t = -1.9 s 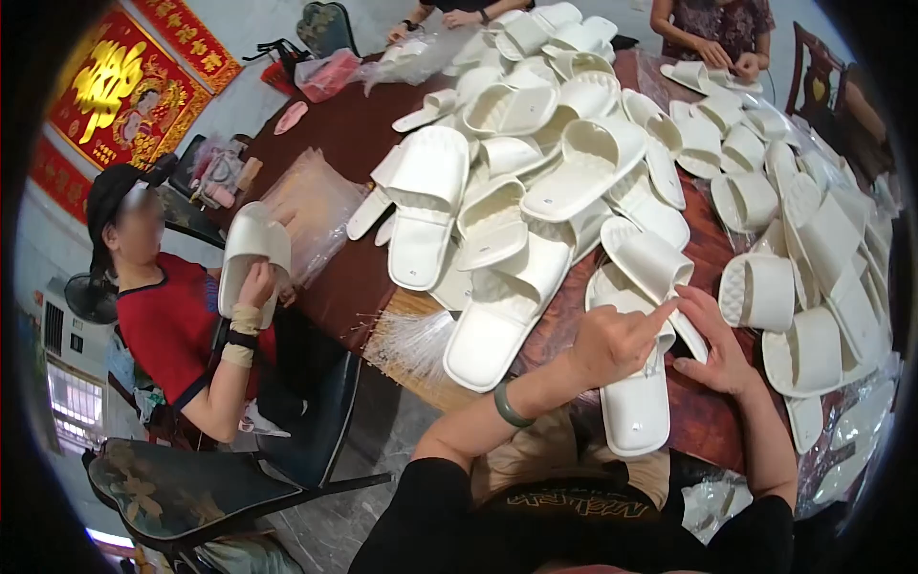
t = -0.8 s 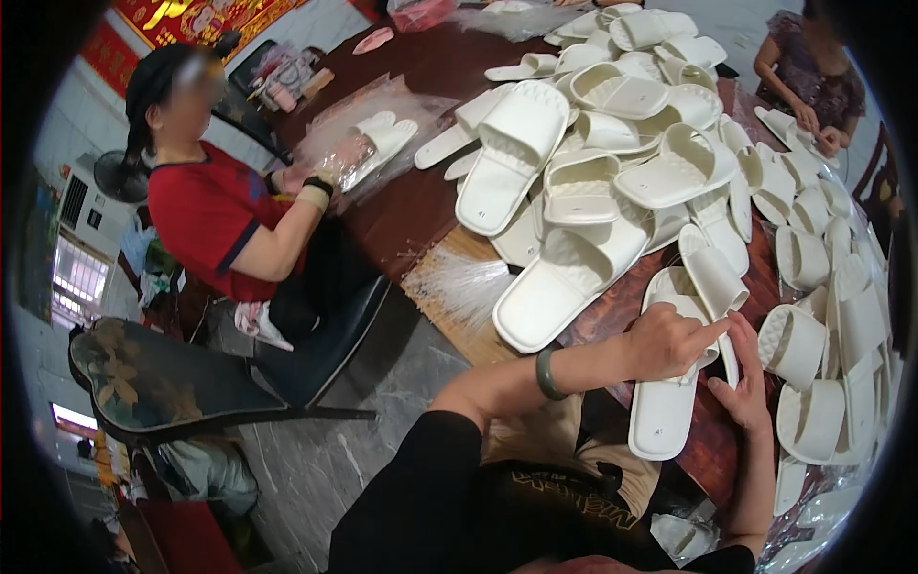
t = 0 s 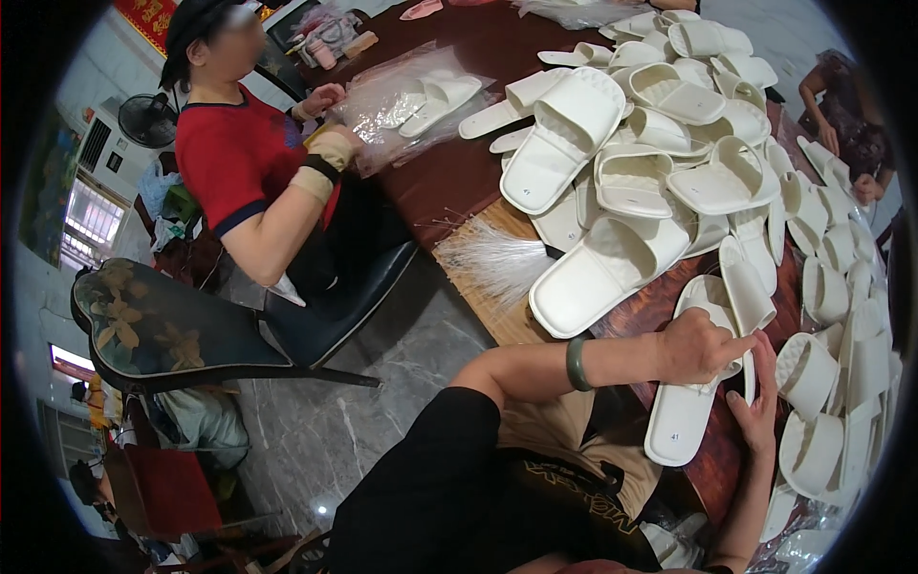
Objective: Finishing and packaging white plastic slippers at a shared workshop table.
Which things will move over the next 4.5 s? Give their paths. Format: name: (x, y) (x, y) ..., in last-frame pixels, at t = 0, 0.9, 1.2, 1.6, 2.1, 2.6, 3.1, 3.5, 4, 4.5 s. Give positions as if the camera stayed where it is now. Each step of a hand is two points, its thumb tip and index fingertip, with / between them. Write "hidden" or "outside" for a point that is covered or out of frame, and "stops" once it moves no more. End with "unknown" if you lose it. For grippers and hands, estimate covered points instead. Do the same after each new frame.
white plastic slipper: (690, 376) (692, 373) (693, 375) (694, 366) (694, 350) (677, 338) stops
white plastic slipper: (747, 309) (750, 306) (750, 307) (744, 302) (746, 383) (742, 379) (749, 377) stops
thin plastic loop fastener: hidden hidden hidden hidden hidden hidden (678, 389) (688, 389) (600, 439) (626, 429)
left hand: (728, 362)/(749, 337) (729, 365)/(747, 340) (728, 368)/(749, 342) (715, 329)/(756, 312) (686, 323)/(710, 287) (659, 321)/(674, 261) (673, 402)/(686, 299) (668, 416)/(682, 396) (660, 390)/(664, 410) (664, 359)/(676, 373)
right hand: (731, 398)/(753, 337) (731, 399)/(755, 339) (733, 399)/(756, 342) (747, 391)/(765, 355) (772, 366)/(790, 324) (758, 363)/(764, 327) (669, 395)/(680, 385) (700, 346)/(702, 352) (717, 379)/(722, 374) (631, 444)/(635, 434)

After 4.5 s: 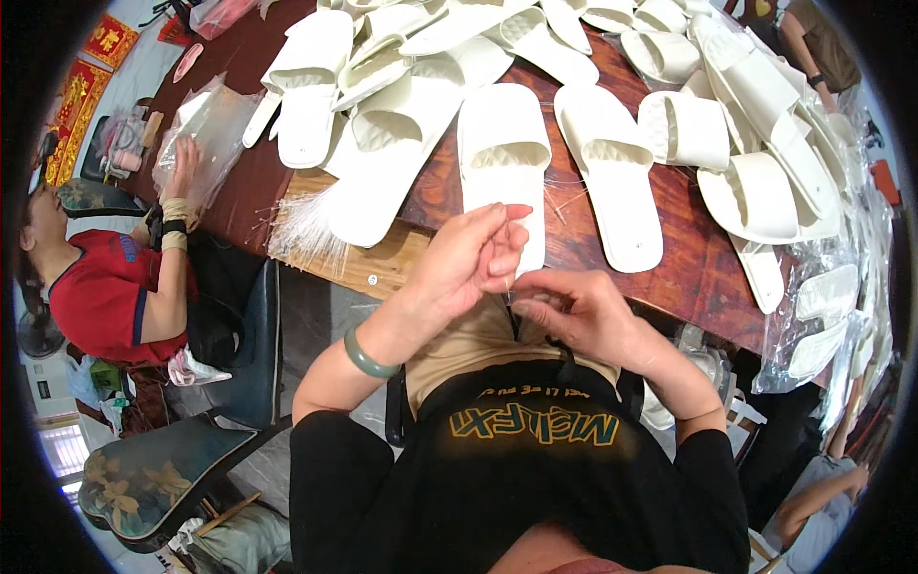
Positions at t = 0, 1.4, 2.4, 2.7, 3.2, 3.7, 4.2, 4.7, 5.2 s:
white plastic slipper: (610, 172) (610, 172) (610, 172) (611, 171) (611, 173) (611, 190) (625, 188) (610, 180) (610, 180)
thin plastic loop fastener: (509, 294) (536, 356) (621, 173) hidden hidden hidden hidden hidden (561, 71)
left hand: (501, 206)/(527, 211) (481, 129)/(472, 130) (585, 98)/(586, 102) (582, 101)/(586, 95) (584, 91)/(580, 100) (576, 100)/(572, 108) (573, 94)/(570, 94) (533, 42)/(541, 49) (546, 44)/(551, 47)
right hand: (523, 306)/(525, 294) (557, 250)/(530, 274) (678, 290)/(675, 247) (639, 263)/(624, 225) (629, 235)/(618, 205) (583, 176)/(585, 169) (577, 205)/(589, 173) (552, 67)/(540, 68) (579, 77)/(568, 82)

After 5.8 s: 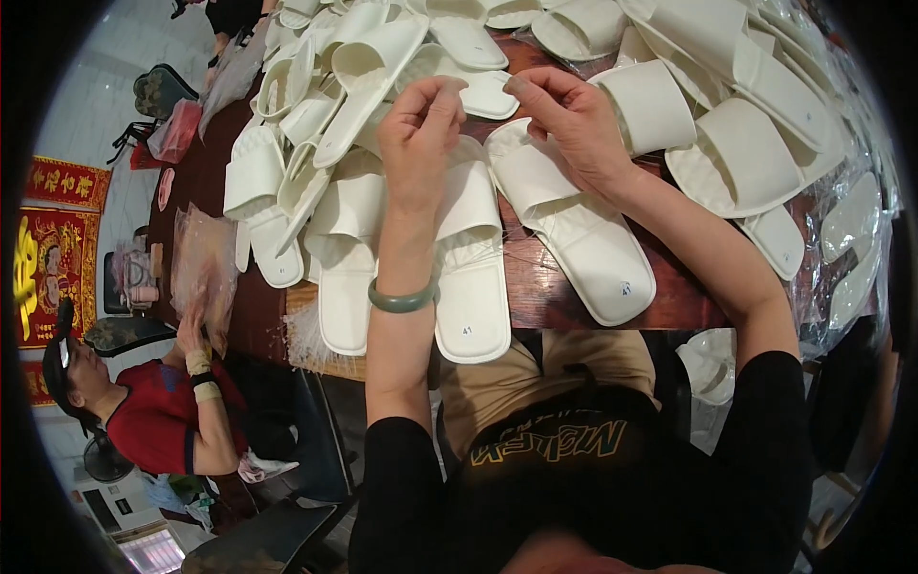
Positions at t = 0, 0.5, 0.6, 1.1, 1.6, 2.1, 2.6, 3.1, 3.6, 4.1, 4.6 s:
thin plastic loop fastener: (485, 89) (492, 95) (492, 95) (493, 98) (493, 101) (495, 107) (493, 108) (506, 98) (523, 105) (524, 83) (516, 85)
left hand: (451, 89)/(460, 86) (472, 96)/(485, 96) (472, 97)/(484, 95) (476, 99)/(484, 92) (471, 100)/(487, 110) (484, 106)/(494, 120) (485, 107)/(492, 117) (490, 96)/(498, 110) (504, 107)/(509, 119) (504, 95)/(506, 99) (497, 91)/(498, 98)
right hand: (515, 83)/(507, 90) (505, 93)/(499, 97) (507, 95)/(498, 100) (509, 93)/(500, 99) (507, 96)/(498, 105) (505, 100)/(499, 108) (510, 103)/(493, 103) (517, 94)/(515, 100) (537, 103)/(533, 106) (546, 91)/(542, 92) (530, 89)/(528, 91)

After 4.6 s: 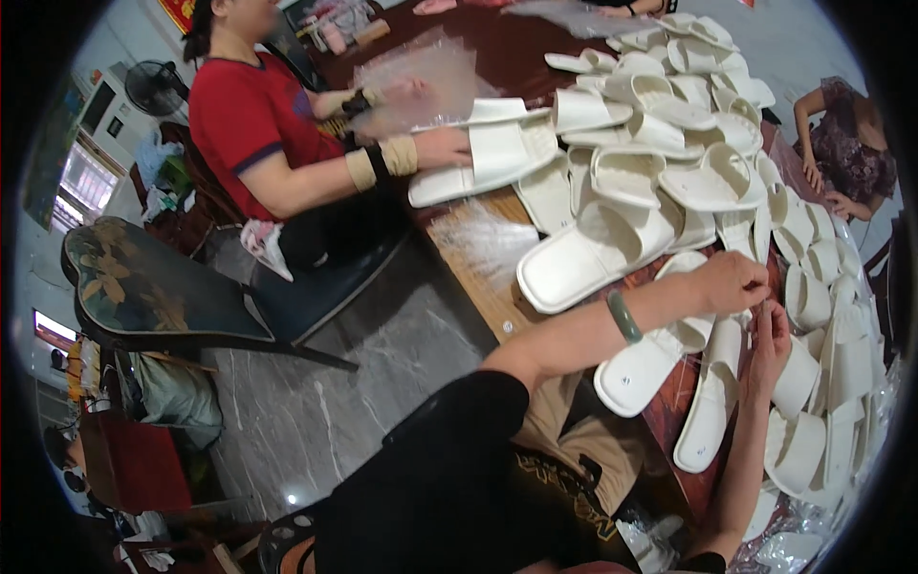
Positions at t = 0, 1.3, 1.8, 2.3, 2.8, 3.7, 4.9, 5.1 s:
white plastic slipper: (653, 344) (653, 344) (653, 344) (653, 344) (672, 336) (595, 77) (613, 98) (613, 98)
white plastic slipper: (713, 387) (713, 387) (713, 387) (713, 387) (708, 385) (599, 97) (638, 134) (638, 134)
white plastic slipper: hidden hidden hidden hidden hidden (826, 499) (758, 519) (731, 519)
left hand: (764, 292)/(756, 293) (764, 295)/(755, 296) (781, 218)/(785, 216) (626, 447)/(625, 401) (712, 356)/(687, 351) (585, 111)/(581, 118) (691, 454)/(704, 413) (695, 446)/(709, 403)
right hand: (767, 308)/(763, 306) (767, 312)/(764, 308) (771, 314)/(772, 297) (792, 312)/(786, 297) (818, 488)/(821, 479) (577, 412)/(571, 403) (765, 539)/(784, 503) (750, 518)/(758, 502)

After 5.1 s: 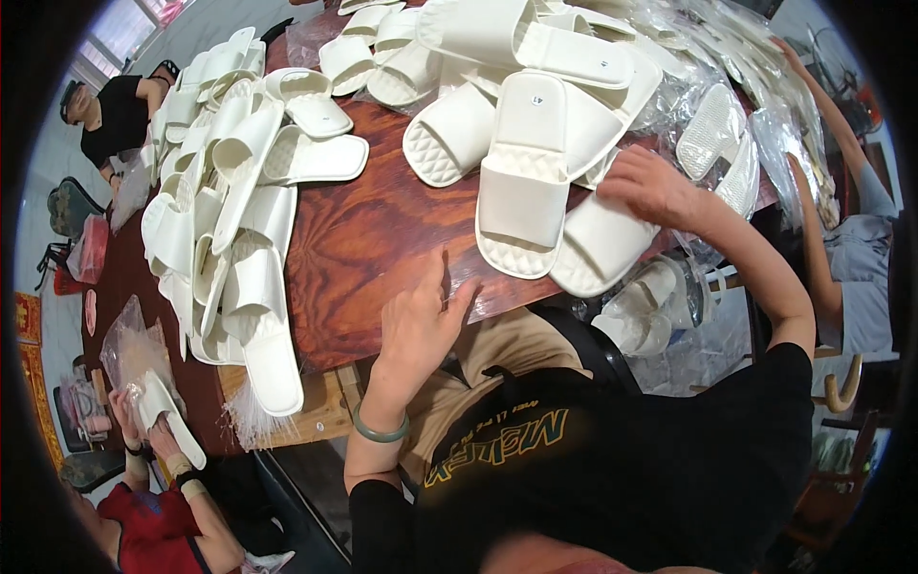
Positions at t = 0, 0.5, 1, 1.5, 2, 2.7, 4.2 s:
white plastic slipper: (524, 172) (454, 222) (399, 214) (388, 226) (399, 248) (420, 243) (420, 253)
white plastic slipper: (607, 232) (496, 298) (444, 315) (441, 306) (390, 330) (355, 288) (354, 291)
left hand: (476, 283)/(439, 249) (393, 347)/(364, 317) (460, 385)/(450, 379) (403, 346)/(414, 383) (358, 340)/(334, 317) (322, 279)/(313, 282) (324, 289)/(315, 289)
right hand: (623, 201)/(602, 191) (513, 246)/(486, 241) (433, 282)/(379, 277) (387, 211)/(340, 211) (400, 221)/(388, 190) (385, 236)/(369, 200) (385, 252)/(369, 214)

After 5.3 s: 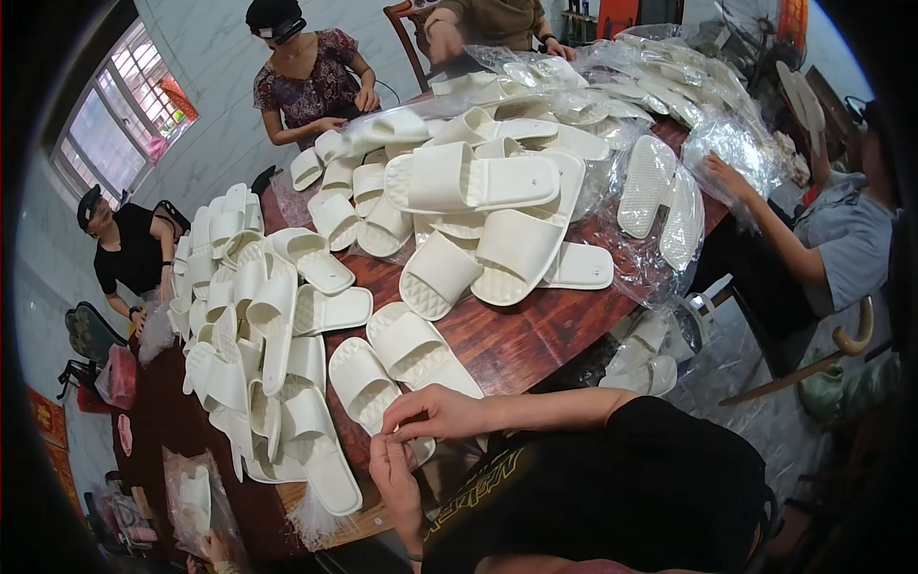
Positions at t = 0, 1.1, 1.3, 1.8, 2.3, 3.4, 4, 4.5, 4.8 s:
thin plastic loop fastener: (392, 436) (433, 409) (441, 404) (440, 413) (395, 382) hidden hidden hidden hidden
left hand: (392, 439)/(404, 443) (404, 428)/(420, 440) (400, 399)/(421, 396) (399, 388)/(418, 384) (390, 367)/(399, 360) (374, 407)/(356, 395) (343, 467)/(349, 452) outside outside/(304, 569)
right hand: (400, 438)/(389, 432) (448, 401)/(439, 394) (470, 397)/(461, 391) (458, 414)/(441, 413) (406, 397)/(388, 404) (399, 390)/(379, 384) stops

